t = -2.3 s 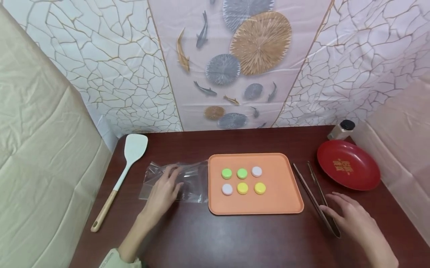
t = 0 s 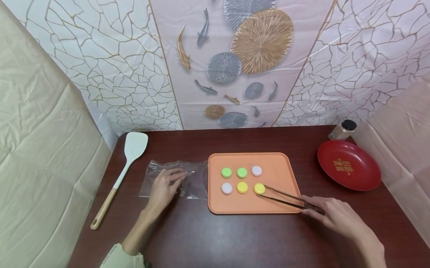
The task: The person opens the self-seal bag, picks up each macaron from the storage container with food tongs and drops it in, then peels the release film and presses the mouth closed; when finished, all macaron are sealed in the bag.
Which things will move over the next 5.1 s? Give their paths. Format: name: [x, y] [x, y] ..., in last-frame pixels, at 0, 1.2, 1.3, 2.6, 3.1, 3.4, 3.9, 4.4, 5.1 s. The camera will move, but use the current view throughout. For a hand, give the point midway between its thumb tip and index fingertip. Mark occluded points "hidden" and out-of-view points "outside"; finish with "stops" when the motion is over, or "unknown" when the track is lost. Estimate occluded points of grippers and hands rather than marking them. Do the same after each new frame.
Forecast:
metal food tongs: [291, 199] [225, 184] [218, 182] [196, 179] [191, 180] [188, 179] [190, 178] [202, 181] [268, 192]
yellow macaron: [259, 189] [197, 179] [190, 178] [170, 173] [160, 173] [157, 173] [153, 175] stops
right hand: [303, 206] [238, 185] [231, 184] [210, 182] [200, 181] [196, 179] [195, 180] [217, 183] [281, 198]

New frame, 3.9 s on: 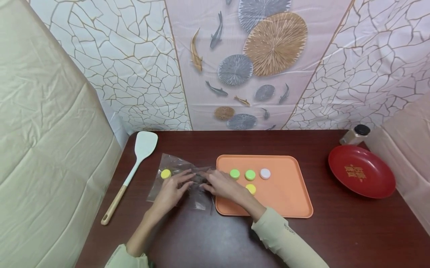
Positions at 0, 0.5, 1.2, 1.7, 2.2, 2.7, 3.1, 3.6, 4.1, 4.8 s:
metal food tongs: [199, 179] [211, 181] [277, 195] [278, 197] [295, 200] [290, 185] [290, 186] [263, 182] [230, 184] [206, 184]
pale lavender macaron: [265, 173] [265, 173] [265, 173] [265, 173] [265, 173] [265, 173] [264, 173] [235, 172] [205, 177] hidden
right hand: [204, 180] [225, 184] [290, 201] [292, 204] [309, 206] [307, 193] [306, 194] [278, 188] [245, 186] [221, 187]

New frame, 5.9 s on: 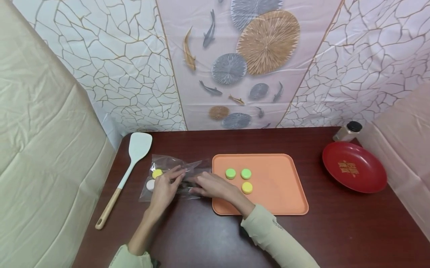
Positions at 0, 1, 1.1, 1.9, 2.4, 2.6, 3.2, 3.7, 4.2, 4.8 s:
metal food tongs: [187, 185] [255, 187] [260, 188] [275, 197] [273, 197] [268, 194] [236, 182] [218, 183] [200, 185] [194, 184]
yellow macaron: [247, 188] [247, 188] [247, 188] [247, 188] [245, 187] [239, 183] [211, 175] [194, 178] [178, 181] [172, 180]
right hand: [192, 187] [267, 193] [272, 194] [288, 203] [288, 202] [281, 198] [251, 186] [233, 186] [216, 185] [207, 184]

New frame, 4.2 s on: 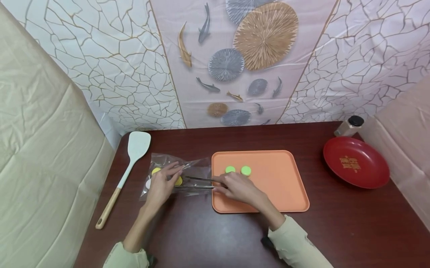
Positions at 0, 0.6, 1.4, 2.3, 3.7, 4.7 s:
metal food tongs: [199, 183] [193, 182] [207, 184] [266, 180] [252, 181] [202, 179]
yellow macaron: [177, 180] [171, 179] stops
green macaron: [246, 170] [246, 170] [246, 170] [246, 170] [227, 168] [182, 173]
right hand: [215, 183] [206, 182] [225, 186] [279, 187] [265, 187] [214, 182]

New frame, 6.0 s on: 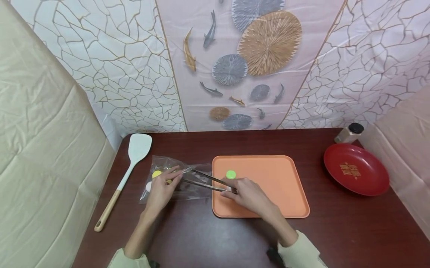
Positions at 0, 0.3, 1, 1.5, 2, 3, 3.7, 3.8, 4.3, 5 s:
metal food tongs: [210, 182] [237, 192] [257, 200] [256, 197] [226, 191] [201, 188] [238, 179] [243, 181] [252, 185] [235, 183]
pale lavender macaron: [231, 191] [231, 191] [231, 191] [229, 188] [200, 182] [179, 185] stops
green macaron: [231, 175] [231, 175] [231, 175] [231, 175] [231, 175] [231, 175] [231, 175] [231, 175] [231, 175] [211, 175]
right hand: [223, 188] [250, 197] [270, 205] [270, 202] [240, 193] [215, 192] [251, 185] [257, 186] [266, 192] [250, 187]

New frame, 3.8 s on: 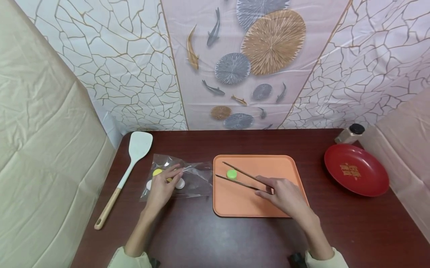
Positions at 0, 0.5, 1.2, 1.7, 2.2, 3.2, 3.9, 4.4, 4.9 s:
metal food tongs: [245, 180] [254, 185] [237, 182] [215, 179] [205, 177] [317, 184] [319, 195] [322, 201] [322, 201]
green macaron: [231, 174] [232, 174] [213, 174] [192, 173] [185, 171] [185, 173] [185, 173] hidden hidden
left hand: [188, 170] [188, 170] [187, 170] [188, 170] [187, 170] [188, 164] [201, 157] [207, 160] [204, 161]
right hand: [258, 185] [267, 192] [252, 186] [228, 183] [215, 179] [327, 192] [327, 205] [233, 208] [190, 199]

